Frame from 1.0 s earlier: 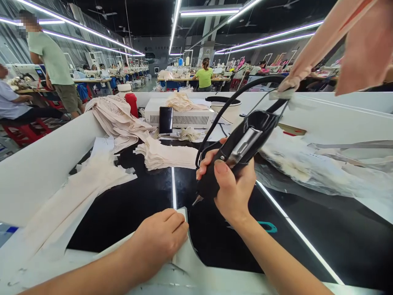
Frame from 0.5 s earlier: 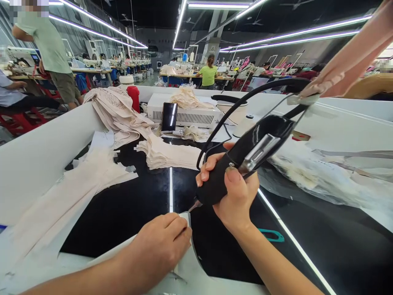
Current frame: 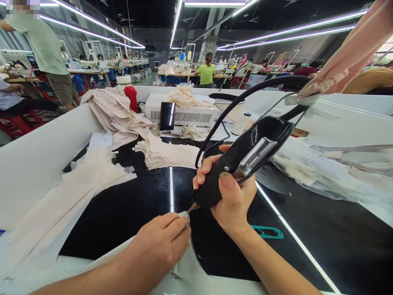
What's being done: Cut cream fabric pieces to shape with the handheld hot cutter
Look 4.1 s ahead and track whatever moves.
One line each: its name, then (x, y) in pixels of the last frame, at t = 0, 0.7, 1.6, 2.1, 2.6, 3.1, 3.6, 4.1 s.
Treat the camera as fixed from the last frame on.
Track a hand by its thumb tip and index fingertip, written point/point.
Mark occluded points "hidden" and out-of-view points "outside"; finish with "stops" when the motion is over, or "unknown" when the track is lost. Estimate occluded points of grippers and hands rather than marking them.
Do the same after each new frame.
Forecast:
black handheld hot cutter: (242, 162) (244, 161) (241, 162) (240, 164) (237, 165) (281, 164) (321, 192) (313, 196)
cream fabric piece: (183, 264) (182, 268) (180, 269) (181, 270) (181, 271) (169, 231) (153, 215) (152, 214)
left hand: (186, 234)/(190, 231) (185, 240)/(189, 232) (184, 239)/(188, 230) (184, 238)/(188, 230) (182, 235)/(186, 230) (163, 209)/(171, 208) (195, 261)/(195, 248) (194, 259)/(193, 244)
right hand: (220, 172)/(219, 161) (219, 173)/(219, 156) (212, 170)/(218, 154) (209, 173)/(216, 155) (204, 176)/(211, 158) (242, 178)/(242, 155) (270, 214)/(264, 175) (263, 216)/(259, 179)

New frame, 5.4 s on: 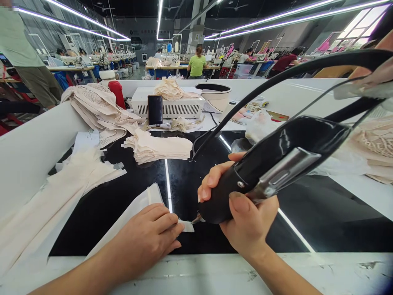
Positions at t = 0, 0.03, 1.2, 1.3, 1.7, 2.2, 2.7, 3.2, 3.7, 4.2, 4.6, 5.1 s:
black handheld hot cutter: (273, 168) (273, 168) (275, 173) (272, 173) (278, 176) (275, 181) (270, 166) (273, 167) (274, 174) (261, 176) (272, 179) (265, 171)
cream fabric piece: (144, 205) (144, 205) (142, 202) (142, 202) (147, 196) (147, 199) (148, 202) (149, 199) (149, 198) (149, 199) (149, 197) (160, 219)
left hand: (182, 241)/(182, 228) (182, 241)/(182, 228) (181, 235)/(182, 226) (181, 234)/(182, 225) (168, 219)/(175, 225) (173, 225)/(178, 226) (178, 231)/(183, 230) (174, 227)/(180, 228) (173, 226)/(179, 228) (173, 225)/(179, 228) (172, 224)/(178, 225) (162, 207)/(169, 209)
right hand: (229, 190)/(230, 161) (227, 189)/(230, 160) (228, 193)/(233, 164) (226, 192)/(231, 164) (229, 196)/(234, 166) (241, 198)/(239, 166) (220, 192)/(225, 160) (231, 183)/(234, 158) (230, 193)/(231, 163) (210, 194)/(219, 167) (229, 198)/(233, 168) (226, 177)/(236, 161)

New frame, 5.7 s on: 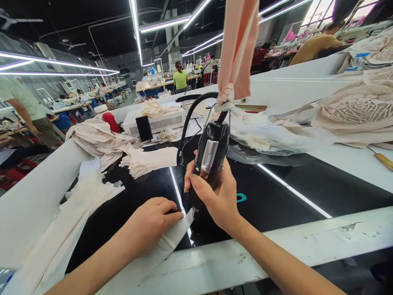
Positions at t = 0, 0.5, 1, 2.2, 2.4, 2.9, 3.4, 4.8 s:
black handheld hot cutter: (209, 162) (204, 158) (207, 155) (186, 164) (183, 165) (193, 162) (189, 169) (190, 173)
cream fabric piece: (163, 244) (151, 252) (142, 250) (141, 255) (140, 256) (141, 256) (141, 256) (159, 235)
left hand: (166, 216)/(183, 217) (178, 219)/(182, 218) (174, 239)/(188, 216) (176, 244)/(182, 208) (177, 244)/(183, 208) (178, 243)/(176, 217) (175, 245)/(182, 209) (143, 229)/(156, 230)
right hand: (186, 172)/(199, 166) (184, 170)/(195, 164) (186, 165)/(197, 160) (164, 174)/(177, 170) (160, 177)/(170, 169) (171, 171)/(182, 163) (166, 180)/(177, 173) (164, 190)/(177, 178)

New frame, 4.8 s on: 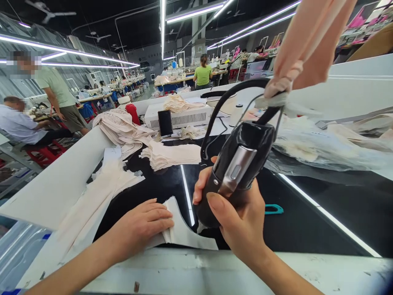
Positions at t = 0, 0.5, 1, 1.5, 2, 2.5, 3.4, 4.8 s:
black handheld hot cutter: (235, 174) (254, 185) (264, 195) (263, 198) (232, 148) (223, 149) (230, 155) (231, 164)
cream fabric piece: (177, 231) (175, 233) (175, 233) (175, 236) (175, 237) (175, 238) (176, 237) (175, 240)
left hand: (161, 221)/(174, 225) (173, 208)/(182, 211) (172, 211)/(181, 211) (171, 214)/(181, 212) (170, 216)/(181, 215) (171, 217)/(181, 215) (166, 216)/(179, 217) (170, 232)/(183, 232)
right hand: (204, 189)/(214, 178) (217, 204)/(218, 175) (225, 202)/(224, 173) (230, 203)/(231, 171) (186, 157)/(199, 145) (179, 160)/(191, 149) (184, 167)/(196, 152) (188, 176)/(199, 164)

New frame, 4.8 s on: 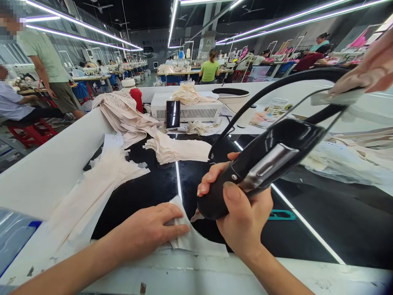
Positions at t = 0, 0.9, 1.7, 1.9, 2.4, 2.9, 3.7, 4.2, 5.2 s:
black handheld hot cutter: (259, 167) (291, 185) (275, 182) (275, 177) (269, 167) (268, 142) stops
cream fabric piece: (179, 238) (160, 206) (161, 217) (160, 216) (168, 228) (172, 229) (176, 239) (177, 255) (179, 270)
teal thread snips: (281, 216) (281, 216) (281, 216) (281, 216) (281, 216) (274, 217) (264, 219) (290, 261) (240, 273)
left hand: (175, 229)/(187, 229) (181, 227)/(190, 227) (184, 242)/(198, 241) (183, 239)/(196, 241) (181, 226)/(188, 228) (167, 201)/(166, 206) (192, 208)/(177, 210) (212, 231)/(195, 232) (216, 253)/(207, 256)
right hand: (221, 178)/(229, 163) (244, 197)/(250, 172) (237, 192)/(242, 182) (235, 191)/(243, 176) (237, 182)/(245, 167) (239, 193)/(236, 174) (269, 218)/(260, 216) (274, 248)/(254, 232) (232, 255)/(204, 239)

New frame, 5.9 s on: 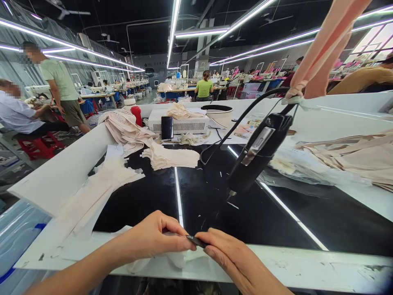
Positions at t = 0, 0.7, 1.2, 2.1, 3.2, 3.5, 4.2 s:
cream fabric piece: (165, 262) (163, 267) (172, 279) (193, 255) (171, 159) (176, 151) (174, 157)
teal thread snips: (198, 242) (197, 246) (233, 227) (262, 215) hidden hidden hidden
left hand: (197, 246)/(195, 251) (196, 254)/(197, 256) (203, 267)/(206, 273) (188, 219)/(187, 223) (159, 147)/(156, 155) (161, 142)/(159, 143) (158, 148)/(155, 147)
right hand: (203, 240)/(189, 239) (202, 243)/(189, 246) (239, 234)/(226, 220) unknown

